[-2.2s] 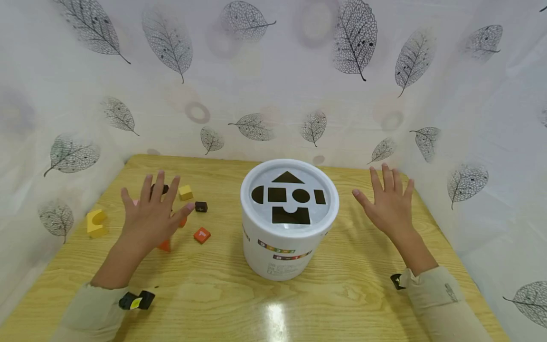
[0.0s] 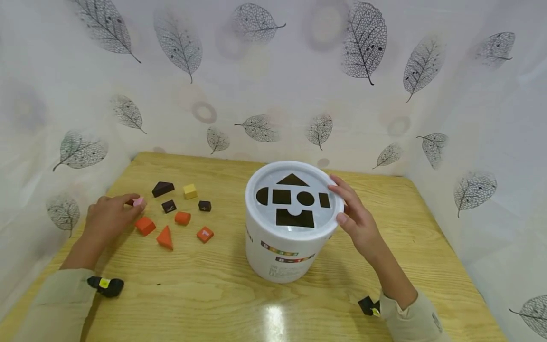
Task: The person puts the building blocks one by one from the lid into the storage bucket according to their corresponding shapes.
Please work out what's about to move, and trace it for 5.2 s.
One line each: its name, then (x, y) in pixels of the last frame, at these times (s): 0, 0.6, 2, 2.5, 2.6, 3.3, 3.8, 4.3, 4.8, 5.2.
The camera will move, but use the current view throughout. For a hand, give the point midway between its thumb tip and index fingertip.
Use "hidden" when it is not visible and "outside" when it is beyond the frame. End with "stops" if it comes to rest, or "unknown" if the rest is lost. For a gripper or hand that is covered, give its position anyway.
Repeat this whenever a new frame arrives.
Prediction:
pink semicircle block: (138, 202) (141, 203) (154, 191) (181, 186) (189, 186) (238, 183) (258, 185) (261, 187) hidden hidden
left hand: (140, 199) (142, 200) (155, 192) (186, 187) (193, 187) (243, 186) (264, 188) (267, 191) (267, 191) (256, 183)

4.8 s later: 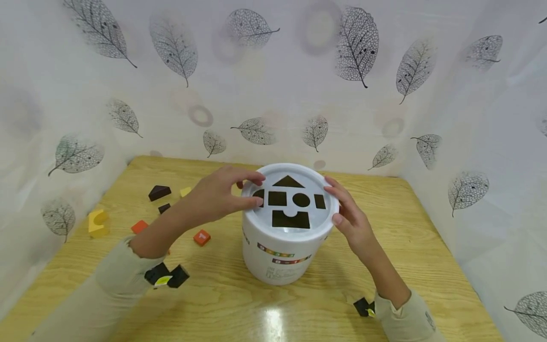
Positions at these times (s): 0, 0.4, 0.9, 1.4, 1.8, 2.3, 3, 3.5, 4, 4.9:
small dark brown rectangular block: (202, 209) (202, 209) (202, 209) (202, 209) (202, 209) (202, 208) (208, 208) (210, 209) (209, 208) (224, 186)
left hand: (262, 193) (252, 185) (224, 183) (206, 192) (203, 200) (202, 206) (210, 207) (213, 209) (213, 206) (226, 183)

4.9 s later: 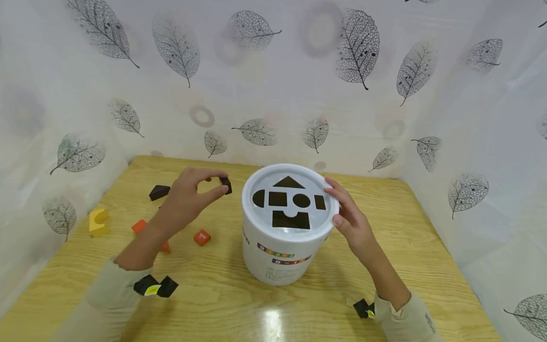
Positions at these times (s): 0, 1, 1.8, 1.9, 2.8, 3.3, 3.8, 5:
small dark brown rectangular block: (226, 185) (266, 176) (298, 182) (303, 184) (324, 193) (322, 195) (326, 197) hidden
left hand: (227, 183) (269, 175) (302, 183) (307, 185) (331, 195) (329, 195) (332, 196) (273, 170)

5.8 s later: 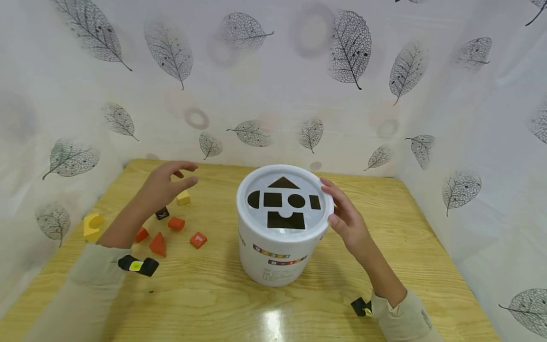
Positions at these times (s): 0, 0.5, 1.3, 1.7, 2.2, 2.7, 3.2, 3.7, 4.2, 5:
yellow cube block: (183, 198) (183, 198) (183, 198) (183, 197) (183, 197) (188, 191) (199, 183) (214, 172) (240, 176) (276, 194)
left hand: (197, 173) (186, 181) (184, 192) (184, 194) (183, 195) (188, 189) (199, 182) (213, 171) (239, 175) (276, 194)

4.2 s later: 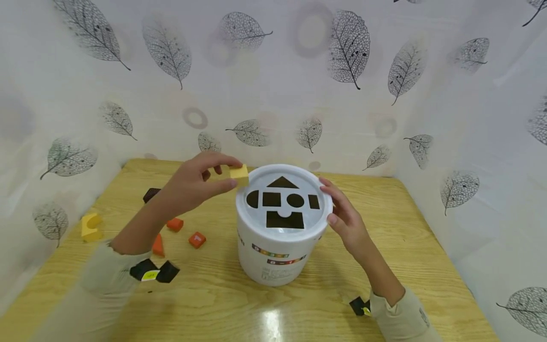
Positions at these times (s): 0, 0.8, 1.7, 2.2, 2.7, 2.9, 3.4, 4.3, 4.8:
yellow cube block: (239, 175) (274, 193) hidden hidden hidden hidden hidden hidden hidden
left hand: (238, 175) (275, 194) (262, 191) (210, 179) (171, 177) (164, 178) (155, 185) (154, 188) (153, 190)

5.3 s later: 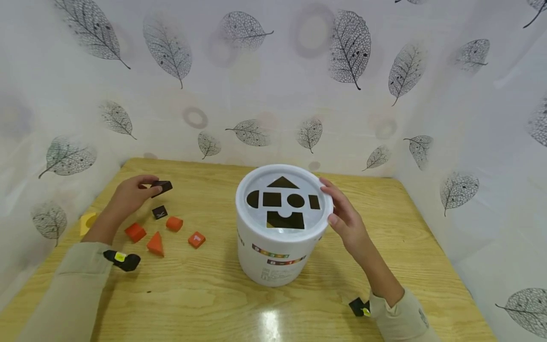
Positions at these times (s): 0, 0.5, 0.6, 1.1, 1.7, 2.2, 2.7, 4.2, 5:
dark brown triangular block: (162, 187) (185, 176) (191, 174) (222, 162) (269, 169) (286, 179) hidden hidden hidden
left hand: (159, 182) (184, 172) (189, 170) (221, 160) (268, 168) (287, 177) (286, 177) (191, 205) (179, 221)

